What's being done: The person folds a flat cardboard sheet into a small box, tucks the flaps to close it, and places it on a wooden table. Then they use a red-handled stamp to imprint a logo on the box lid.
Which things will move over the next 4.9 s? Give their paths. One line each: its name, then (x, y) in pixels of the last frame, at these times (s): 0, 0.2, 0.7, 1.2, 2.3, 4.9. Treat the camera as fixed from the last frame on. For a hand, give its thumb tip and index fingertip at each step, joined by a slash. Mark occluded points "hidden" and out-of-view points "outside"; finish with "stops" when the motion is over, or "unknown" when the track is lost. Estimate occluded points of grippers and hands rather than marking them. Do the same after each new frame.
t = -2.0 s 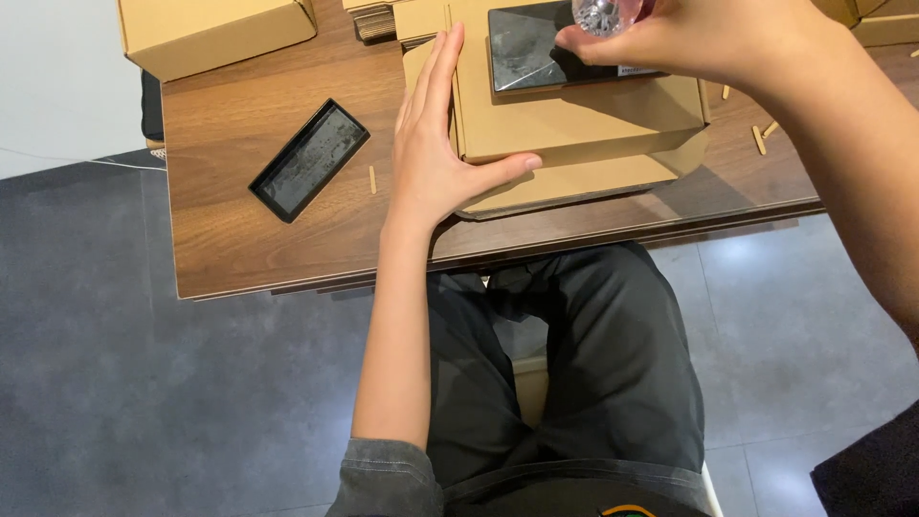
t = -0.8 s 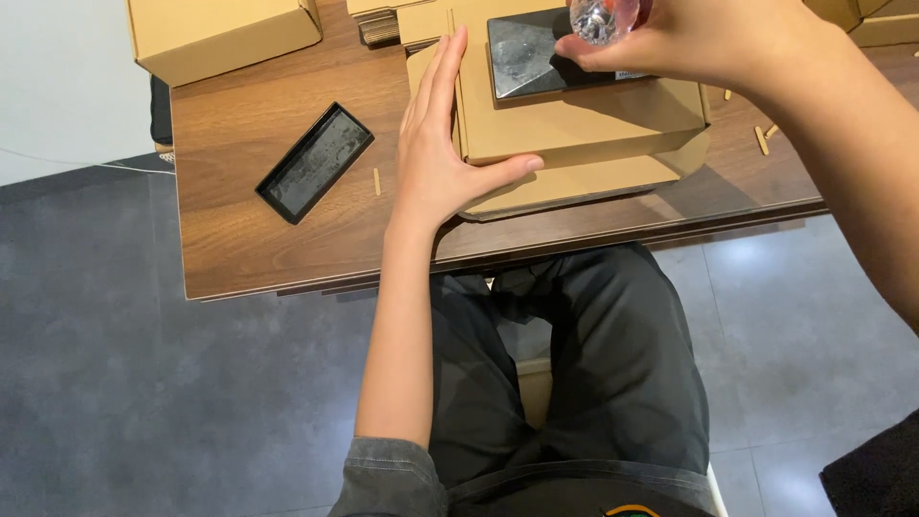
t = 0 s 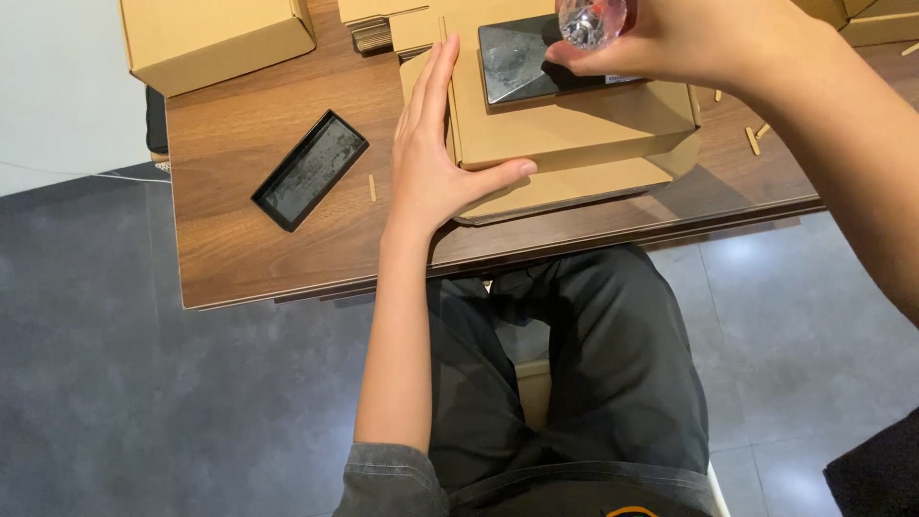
right hand: (557, 59)/(606, 40) (558, 58)/(591, 31) (559, 60)/(582, 31) (560, 59)/(591, 28) (557, 59)/(586, 35) unknown

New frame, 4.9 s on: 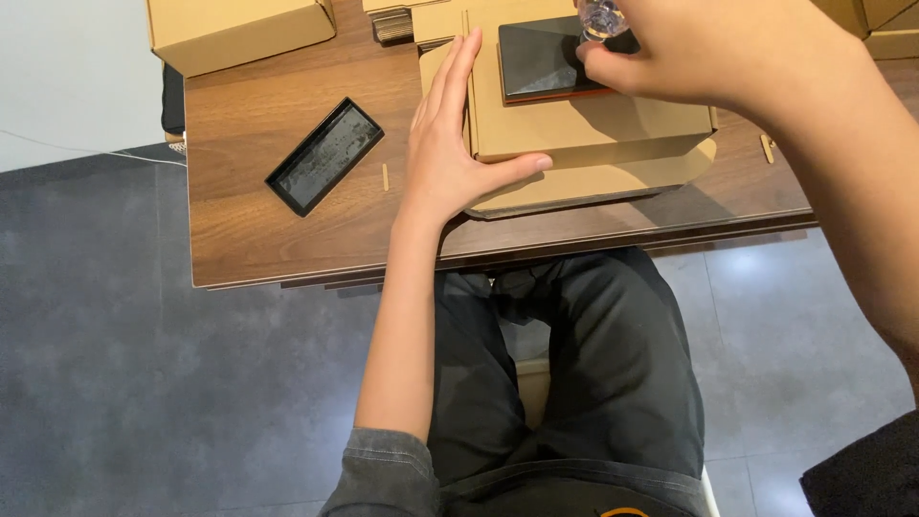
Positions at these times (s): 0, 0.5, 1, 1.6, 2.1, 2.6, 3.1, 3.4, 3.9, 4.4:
red and black stamp with clear handle: hidden (586, 63) (601, 73) (603, 120) (597, 128) (750, 260) (797, 319) (808, 315) (829, 350) (806, 375)
brown cardboard box with logo lid: (582, 118) (559, 127) (547, 131) (578, 77) (576, 74) (592, 91) (588, 99) (590, 97) (583, 89) (582, 99)
left hand: (551, 159)/(476, 32) (549, 158)/(474, 35) (549, 160)/(473, 33) (549, 164)/(471, 35) (545, 164)/(471, 33) (547, 185)/(471, 55) (545, 186)/(468, 68) (546, 183)/(473, 70) (540, 176)/(460, 69) (534, 167)/(458, 70)

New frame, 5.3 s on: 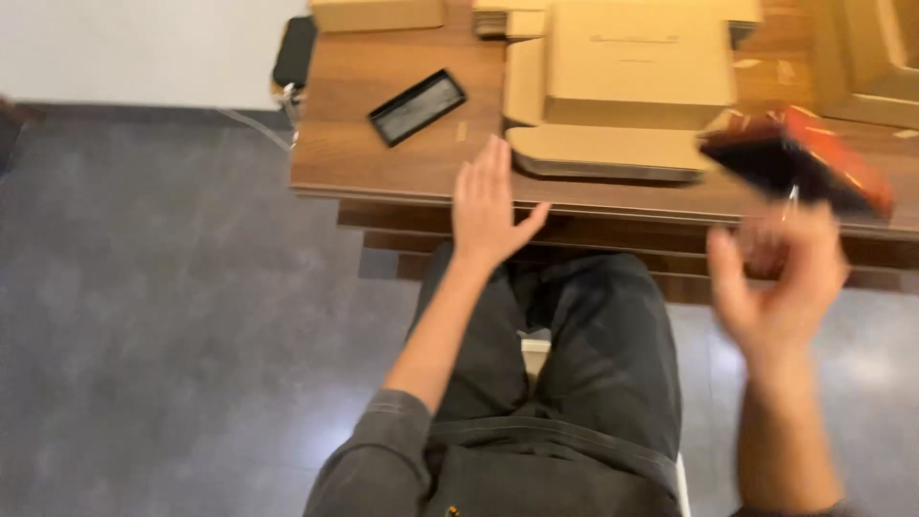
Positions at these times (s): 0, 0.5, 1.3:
red and black stamp with clear handle: (794, 165) (406, 73) (412, 95)
left hand: (546, 202)/(503, 144) (538, 206)/(517, 164) (534, 204)/(516, 167)
right hand: (722, 230)/(755, 247) (392, 55)/(406, 45) (409, 76)/(417, 70)

